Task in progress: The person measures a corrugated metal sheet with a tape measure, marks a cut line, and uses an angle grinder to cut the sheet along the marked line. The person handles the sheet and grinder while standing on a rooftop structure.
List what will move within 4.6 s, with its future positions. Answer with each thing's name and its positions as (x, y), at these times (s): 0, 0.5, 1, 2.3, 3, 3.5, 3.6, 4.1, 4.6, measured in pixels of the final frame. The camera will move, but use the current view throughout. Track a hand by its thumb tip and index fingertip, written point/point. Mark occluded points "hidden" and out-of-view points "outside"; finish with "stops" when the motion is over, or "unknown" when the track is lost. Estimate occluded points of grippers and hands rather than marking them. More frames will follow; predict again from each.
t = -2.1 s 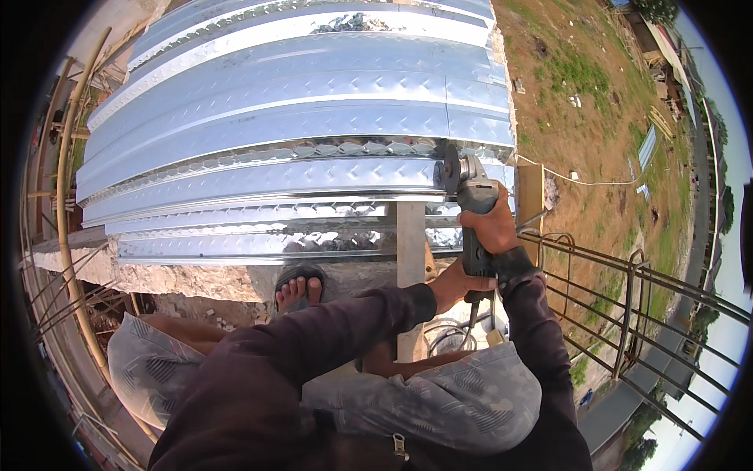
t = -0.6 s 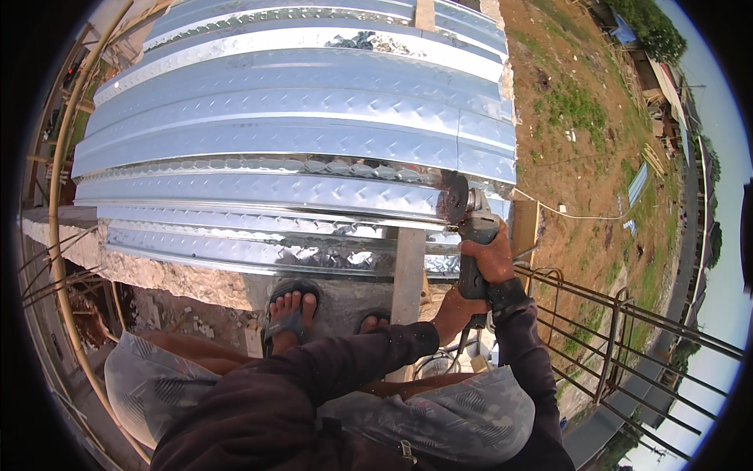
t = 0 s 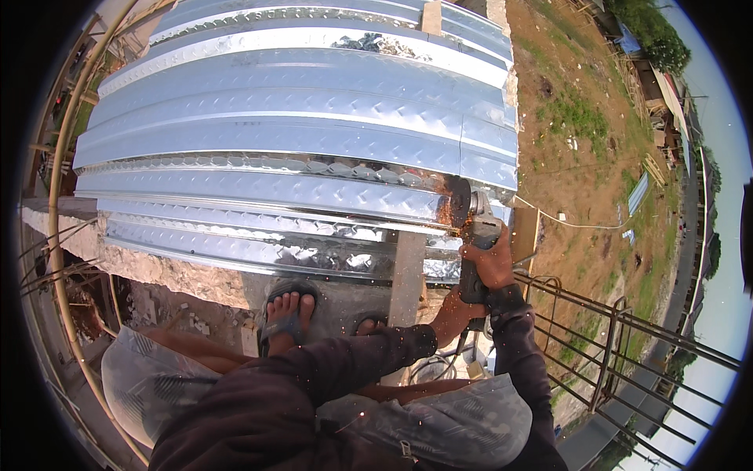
left hand: (489, 309)/(486, 299) (489, 307)/(485, 296) (488, 307)/(486, 295) (497, 302)/(491, 283) (498, 299)/(492, 283) (496, 300)/(491, 283) (494, 299)/(489, 283) (496, 298)/(491, 286) (494, 302)/(492, 290)
right hand: (463, 248)/(486, 221) (464, 247)/(486, 219) (463, 245)/(487, 218) (472, 238)/(498, 210) (471, 237)/(497, 210) (469, 238)/(496, 210) stops

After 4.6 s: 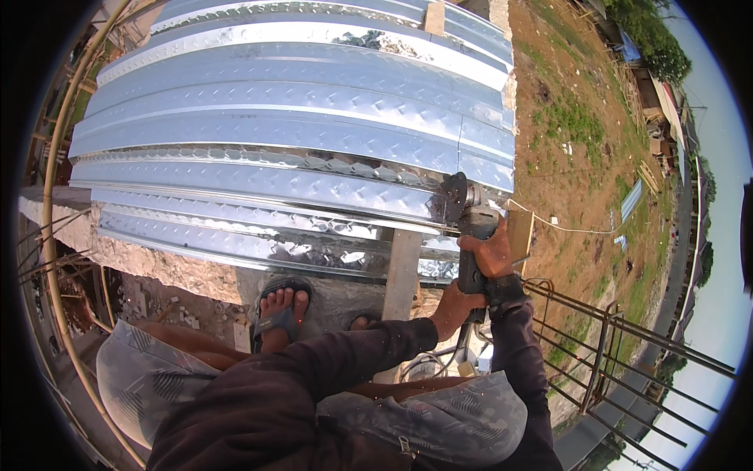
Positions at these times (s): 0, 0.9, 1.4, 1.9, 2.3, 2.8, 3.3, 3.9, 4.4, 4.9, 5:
corded gray angle grinder: (474, 235) (474, 237) (473, 236) (472, 236) (474, 241) (478, 245) (469, 250) (465, 244) (485, 226) stops
left hand: (486, 301)/(484, 290) (487, 300)/(485, 288) (486, 299)/(482, 294) (485, 301)/(481, 294) (486, 305)/(483, 296) (486, 308)/(475, 287) (483, 308)/(474, 294) (478, 301)/(471, 288) (492, 290)/(483, 271) (496, 286)/(486, 267) (497, 285)/(486, 266)
right hand: (460, 240)/(486, 213) (461, 241)/(486, 215) (459, 241)/(487, 215) (458, 239)/(482, 215) (461, 243)/(488, 218) (466, 245)/(497, 218) (457, 250)/(487, 225) (454, 244)/(483, 221) (472, 227)/(497, 204) stops

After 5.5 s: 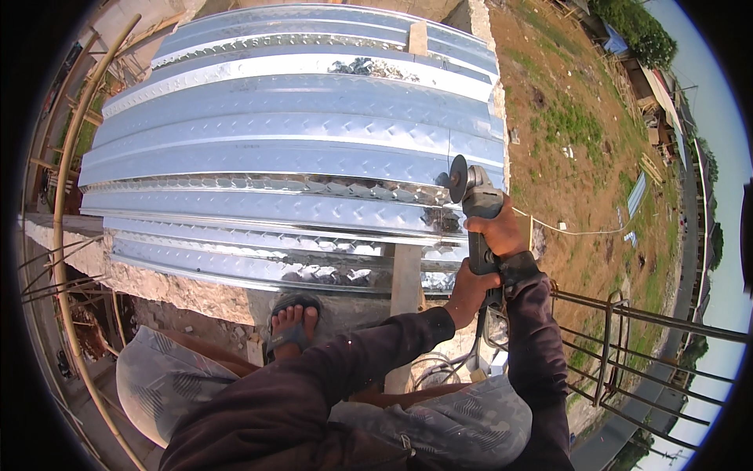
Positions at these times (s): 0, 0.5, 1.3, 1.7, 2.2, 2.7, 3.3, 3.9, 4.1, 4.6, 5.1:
corded gray angle grinder: (479, 220) (479, 219) (480, 209) (479, 206) (479, 197) (479, 196) (480, 191) (480, 184) (479, 182) (480, 179) (481, 169)
left hand: (499, 278)/(489, 264) (498, 276)/(489, 262) (501, 264)/(490, 252) (502, 260)/(491, 250) (503, 253)/(492, 243) (503, 249)/(492, 239) (502, 243)/(494, 236) (504, 235)/(498, 230) (502, 232)/(498, 228) (503, 228)/(498, 224) (503, 218)/(503, 216)
right hand: (467, 221)/(490, 196) (466, 222)/(490, 194) (468, 212)/(493, 187) (467, 209)/(491, 185) (468, 201)/(491, 179) (467, 197)/(491, 177) (468, 191)/(487, 175) (468, 185)/(480, 166) (467, 183)/(478, 163) (468, 180)/(475, 161) (469, 168)/(480, 153)

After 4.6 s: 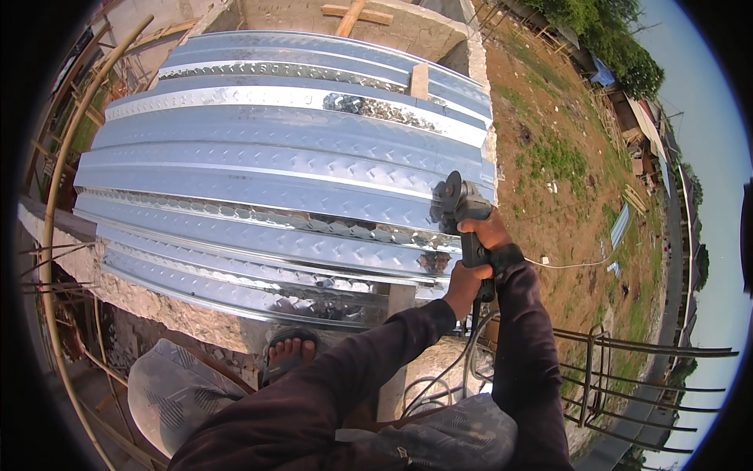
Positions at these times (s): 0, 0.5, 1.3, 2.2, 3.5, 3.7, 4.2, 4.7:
corded gray angle grinder: (471, 225) (472, 216) (470, 209) (549, 187) (539, 214) (522, 214) (518, 207) (527, 225)
left hand: (490, 270)/(485, 267) (491, 262)/(491, 259) (491, 253)/(491, 252) (550, 242)/(536, 226) (300, 291)/(308, 276) (298, 296)/(306, 277) (345, 207)/(350, 173) (336, 206)/(340, 175)
right hand: (459, 225)/(466, 207) (461, 214)/(471, 199) (461, 210)/(470, 194) (544, 155)/(546, 154) (528, 204)/(547, 187) (511, 204)/(529, 187) (506, 194)/(525, 179) (515, 212)/(525, 196)

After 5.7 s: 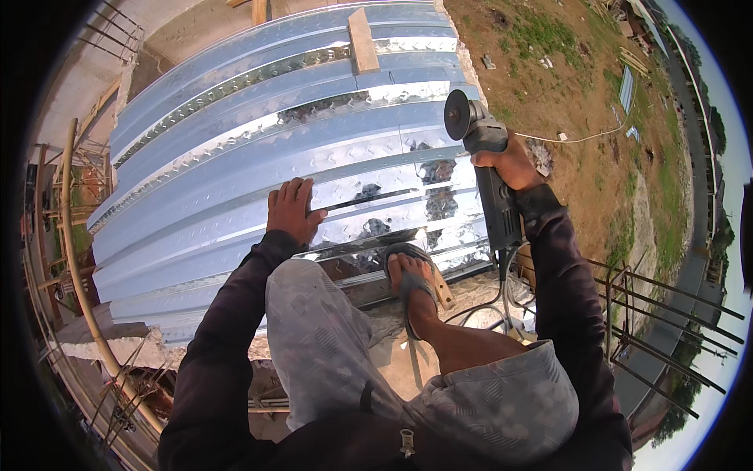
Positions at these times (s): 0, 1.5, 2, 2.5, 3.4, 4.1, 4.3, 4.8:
corded gray angle grinder: (489, 162) (457, 181) (457, 181) (456, 179) (452, 175) (452, 169) stops
left hand: (324, 217)/(310, 183) (487, 209)/(483, 204) (487, 211)/(488, 206) (485, 208)/(487, 205) (480, 199)/(484, 202) (478, 191)/(484, 192) stops
right hand: (475, 160)/(485, 133) (445, 181)/(461, 156) (445, 182)/(462, 155) (444, 181)/(461, 157) (440, 179)/(459, 156) (441, 172)/(455, 156) (436, 170)/(446, 156) (437, 167)/(446, 159)

